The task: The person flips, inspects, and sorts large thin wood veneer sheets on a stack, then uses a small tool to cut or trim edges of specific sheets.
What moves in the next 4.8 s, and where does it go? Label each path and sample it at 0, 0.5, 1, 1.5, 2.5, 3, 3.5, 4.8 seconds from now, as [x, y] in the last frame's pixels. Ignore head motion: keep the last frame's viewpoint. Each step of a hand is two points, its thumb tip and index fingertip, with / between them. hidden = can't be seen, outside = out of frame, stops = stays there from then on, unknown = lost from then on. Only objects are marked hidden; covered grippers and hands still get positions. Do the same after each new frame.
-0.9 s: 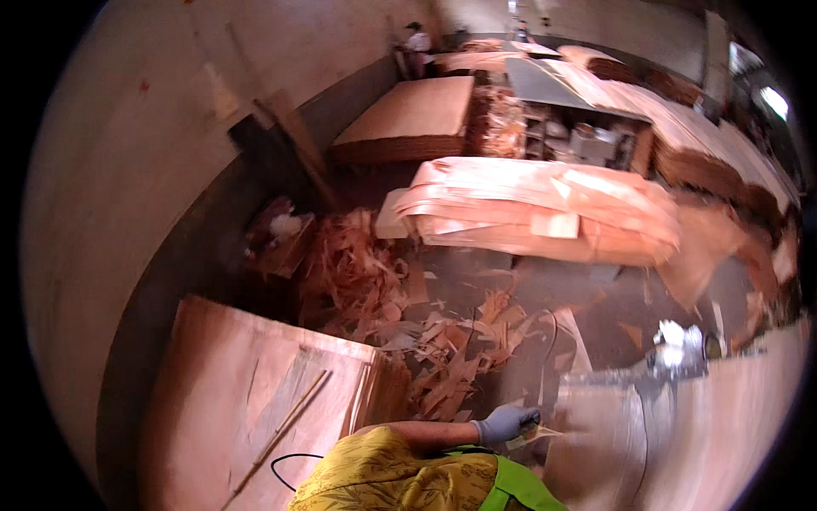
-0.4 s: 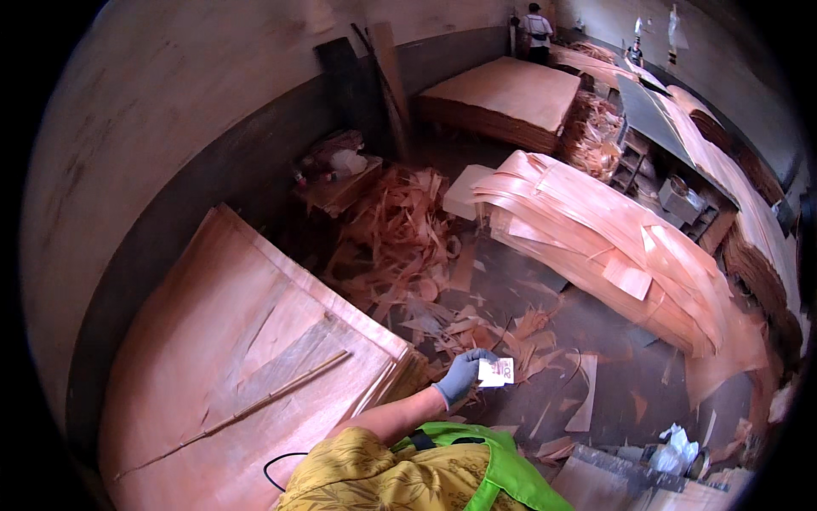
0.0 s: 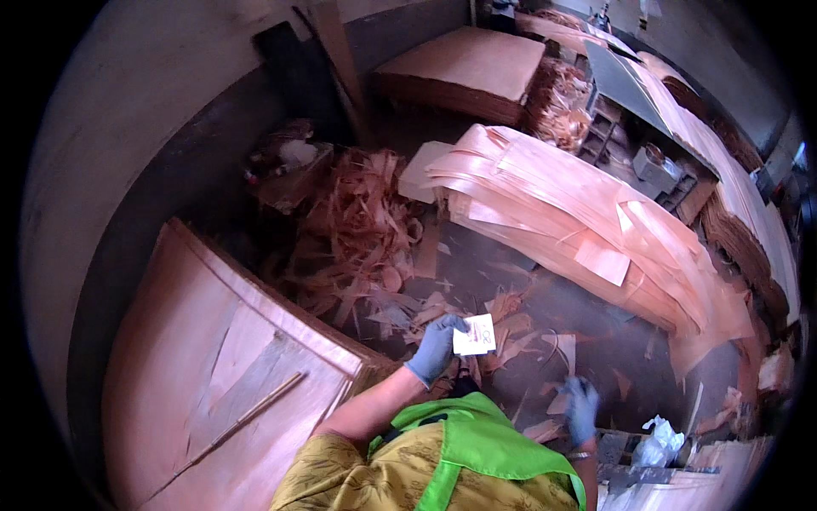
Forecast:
small white printed packet: [474, 335] [503, 260] [467, 217] [378, 176] [358, 172] [309, 143] [269, 146] [270, 149]
small dark cutting tool: [581, 386] [528, 255] [485, 212] [396, 175] [377, 168] [353, 135] [303, 117] hidden
left hand: [460, 331]/[464, 328] [488, 260]/[499, 251] [461, 210]/[457, 205] [370, 180]/[368, 173] [356, 172]/[350, 163] [305, 142]/[308, 144] [268, 146]/[268, 148] [267, 151]/[267, 154]
right hand: [574, 379]/[569, 381] [517, 256]/[514, 261] [470, 215]/[468, 220] [383, 179]/[387, 186] [361, 171]/[367, 180] [348, 133]/[347, 140] [299, 117]/[299, 121] [299, 132]/[298, 134]

